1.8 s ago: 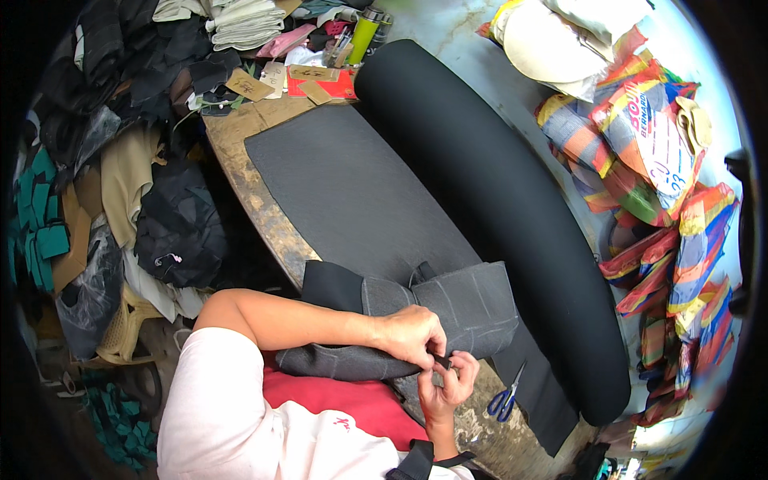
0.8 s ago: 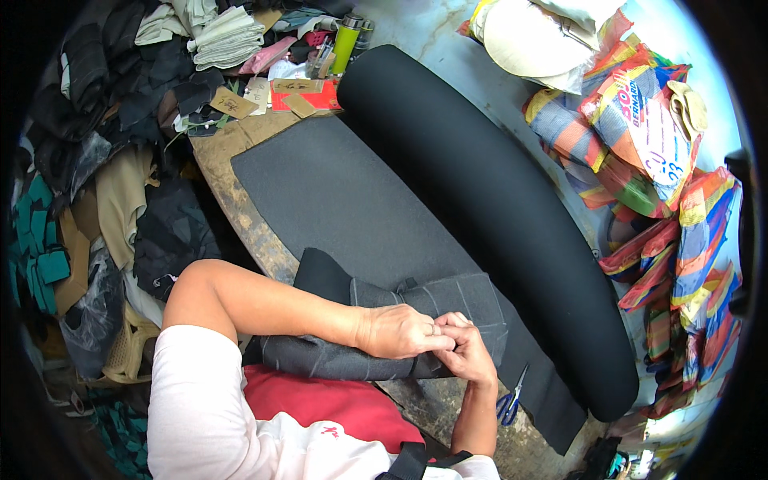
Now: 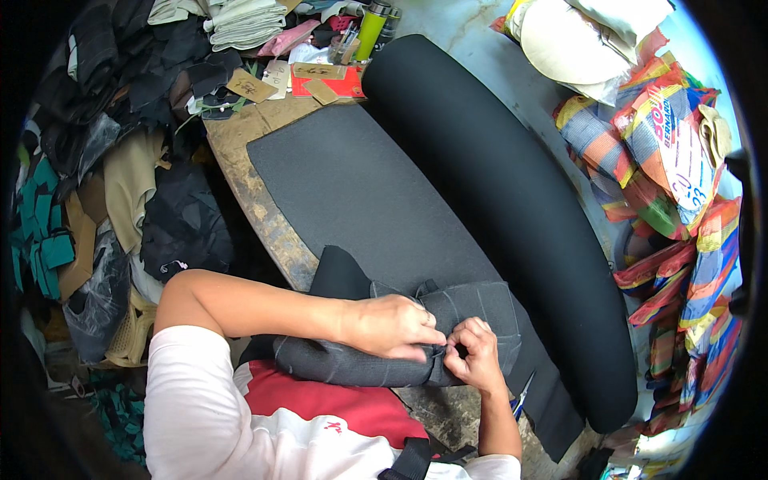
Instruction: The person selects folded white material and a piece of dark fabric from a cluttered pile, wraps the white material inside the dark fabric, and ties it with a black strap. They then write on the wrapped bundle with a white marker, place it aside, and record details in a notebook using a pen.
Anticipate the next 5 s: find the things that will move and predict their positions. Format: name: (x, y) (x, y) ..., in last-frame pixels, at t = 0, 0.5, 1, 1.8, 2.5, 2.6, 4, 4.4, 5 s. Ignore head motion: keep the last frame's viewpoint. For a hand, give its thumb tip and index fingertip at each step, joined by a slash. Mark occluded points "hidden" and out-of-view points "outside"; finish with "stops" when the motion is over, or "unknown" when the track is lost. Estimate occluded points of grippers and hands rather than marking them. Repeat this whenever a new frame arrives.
rolled dark grey fabric bundle: (396, 348) (393, 349) (398, 342) (405, 341) (395, 332) (398, 327) (431, 327) stops
clear plastic cup of pens: (344, 47) (344, 47) (344, 47) hidden hidden hidden (346, 47) (342, 53) (364, 203)
left hand: (421, 357)/(443, 339) (438, 359)/(433, 351) (419, 362)/(413, 352) (394, 365)/(434, 334) (375, 280)/(390, 235) (345, 234)/(346, 199) (342, 59)/(347, 46) (330, 70)/(329, 65) (348, 242)/(342, 211)
right hand: (450, 349)/(454, 345) (446, 353)/(451, 347) (446, 367)/(449, 364) (425, 369)/(442, 353) (415, 395)/(432, 340) (420, 388)/(442, 345) (493, 199)/(543, 160) (494, 194)/(542, 157) (376, 222)/(376, 207)

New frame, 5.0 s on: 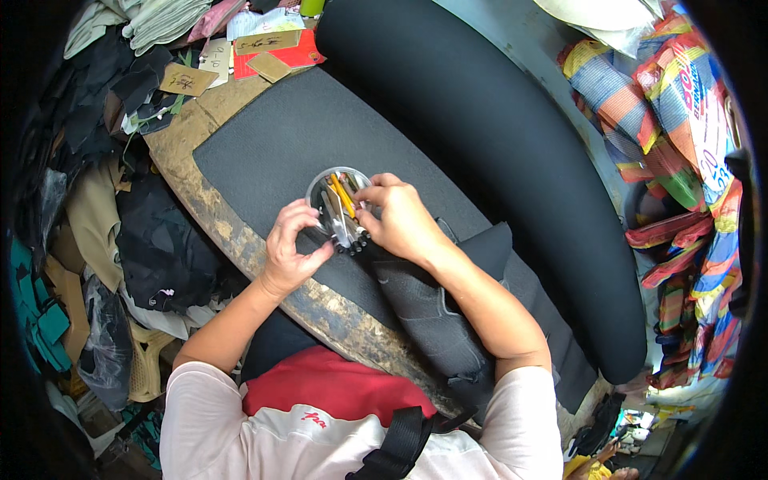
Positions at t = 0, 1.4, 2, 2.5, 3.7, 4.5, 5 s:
rolled dark grey fabric bundle: (444, 318) (444, 318) (444, 318) (444, 318) (448, 322) (434, 328) (463, 295)
clear plastic cup of pens: (340, 208) (353, 204) (353, 203) (348, 214) (320, 160) stops
white chalk stick: hidden hidden hidden (359, 187) (518, 379) (515, 347) (514, 361)
left hand: (331, 243)/(316, 212) (359, 225)/(321, 189) (365, 224)/(327, 191) (367, 233)/(326, 167) (402, 290)/(393, 229) (410, 245)/(378, 173) (519, 232)/(504, 213)
right hand: (359, 216)/(357, 196) (334, 206)/(338, 190) (340, 205)/(339, 199) (348, 195)/(349, 185) (504, 396)/(522, 385) (505, 352)/(511, 344) (512, 357)/(510, 354)

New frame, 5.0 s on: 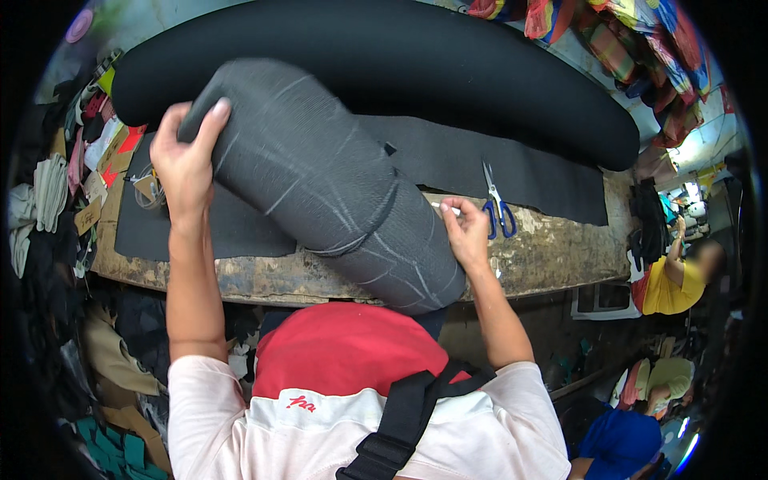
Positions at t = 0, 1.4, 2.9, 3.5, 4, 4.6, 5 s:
rolled dark grey fabric bundle: (330, 186) (385, 65) (382, 64) (383, 65) (380, 68) (372, 64) (369, 63)
white chalk stick: (449, 209) (412, 73) (417, 74) (402, 80) (402, 83) (406, 76) (411, 68)
left hand: (223, 110)/(213, 110) (385, 106)/(391, 74) (390, 111)/(362, 51) (389, 106)/(366, 54) (384, 107)/(358, 55) (378, 107)/(349, 53) (374, 105)/(344, 53)
right hand: (440, 206)/(440, 205) (409, 76)/(414, 64) (415, 76)/(419, 67) (395, 81)/(399, 71) (399, 79)/(402, 70) (401, 77)/(406, 70) (410, 71)/(411, 65)

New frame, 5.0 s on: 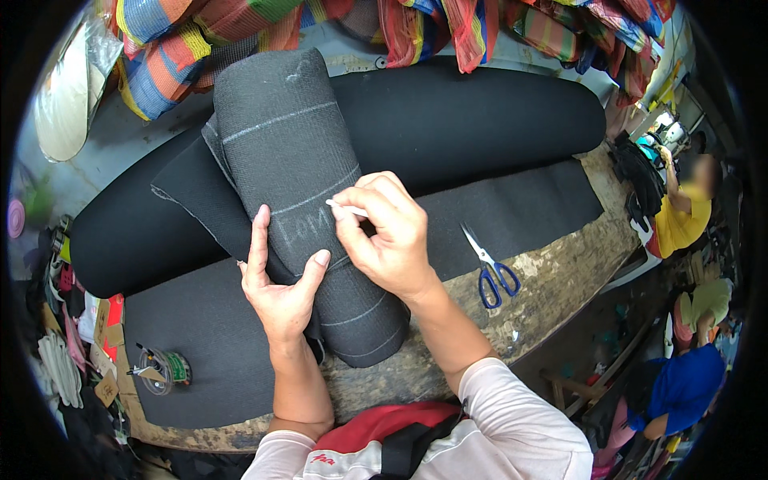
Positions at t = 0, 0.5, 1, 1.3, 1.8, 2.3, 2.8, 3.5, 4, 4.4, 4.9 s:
white chalk stick: (346, 208) (358, 221) (356, 216) (394, 200) (366, 244) (356, 250) (351, 254) (341, 263) (357, 247) (346, 248) (345, 254)
left hand: (325, 255)/(266, 209) (322, 255)/(262, 209) (321, 256)/(261, 210) (320, 253)/(258, 209) (322, 268)/(278, 215) (334, 275)/(233, 201) (332, 275)/(300, 219) (326, 271)/(289, 215) (321, 275)/(282, 217) (321, 280)/(280, 220) (318, 279)/(272, 219)
right hand: (346, 210)/(344, 207) (346, 218)/(347, 216) (353, 210)/(350, 206) (379, 198)/(379, 190) (353, 241)/(355, 232) (349, 247)/(347, 237) (341, 254)/(343, 244) (338, 253)/(336, 249) (349, 246)/(348, 240) stops

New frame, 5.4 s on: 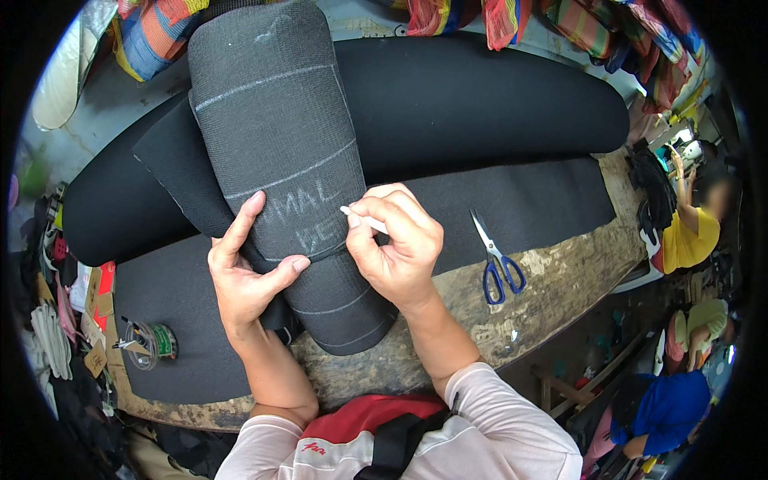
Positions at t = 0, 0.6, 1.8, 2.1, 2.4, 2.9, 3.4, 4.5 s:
rolled dark grey fabric bundle: (288, 178) (278, 179) (283, 182) (288, 176) (296, 179) (303, 180) stops
white chalk stick: (362, 218) (355, 221) (388, 199) (291, 162) (286, 134) (301, 122) (322, 137) (358, 128)
left hand: (307, 264)/(259, 194) (288, 268)/(240, 197) (290, 267)/(249, 201) (321, 246)/(277, 195) (332, 244)/(263, 176) (335, 242)/(276, 173) (333, 242)/(273, 174) (331, 242)/(268, 173)
right hand: (353, 217)/(354, 208) (349, 217)/(347, 214) (370, 198)/(369, 186) (288, 164)/(282, 143) (281, 136)/(276, 122) (299, 134)/(293, 117) (316, 139)/(307, 125) (348, 127)/(343, 121)

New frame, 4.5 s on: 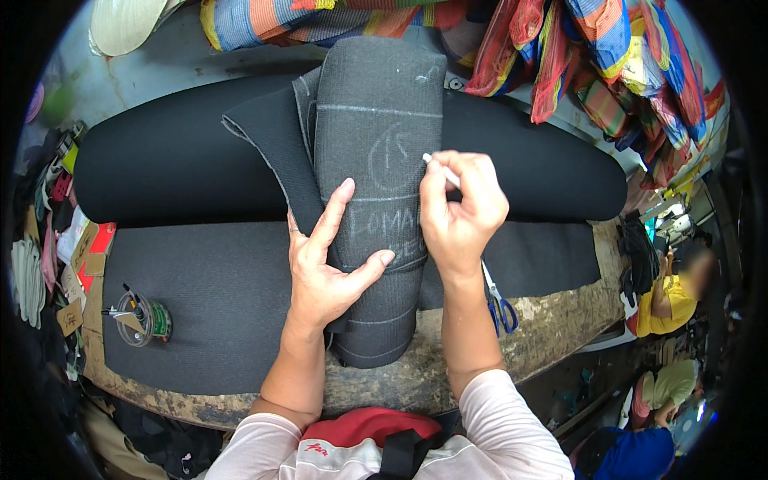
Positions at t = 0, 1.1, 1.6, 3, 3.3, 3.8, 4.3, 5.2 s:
rolled dark grey fabric bundle: (374, 198) (372, 198) (373, 199) (130, 396) (33, 305) hidden hidden hidden
white chalk stick: (442, 169) (421, 163) (464, 217) (285, 332) (285, 331) (283, 331) (275, 333) (299, 387)
left hand: (386, 258)/(349, 184) (386, 258)/(352, 185) (385, 256)/(293, 182) (181, 466)/(150, 447) unknown
right hand: (432, 165)/(433, 160) (414, 157)/(413, 150) (449, 223)/(457, 203) (285, 354)/(281, 333) (288, 353)/(283, 333) (286, 354)/(282, 333) (278, 355)/(272, 334) (310, 401)/(305, 374)

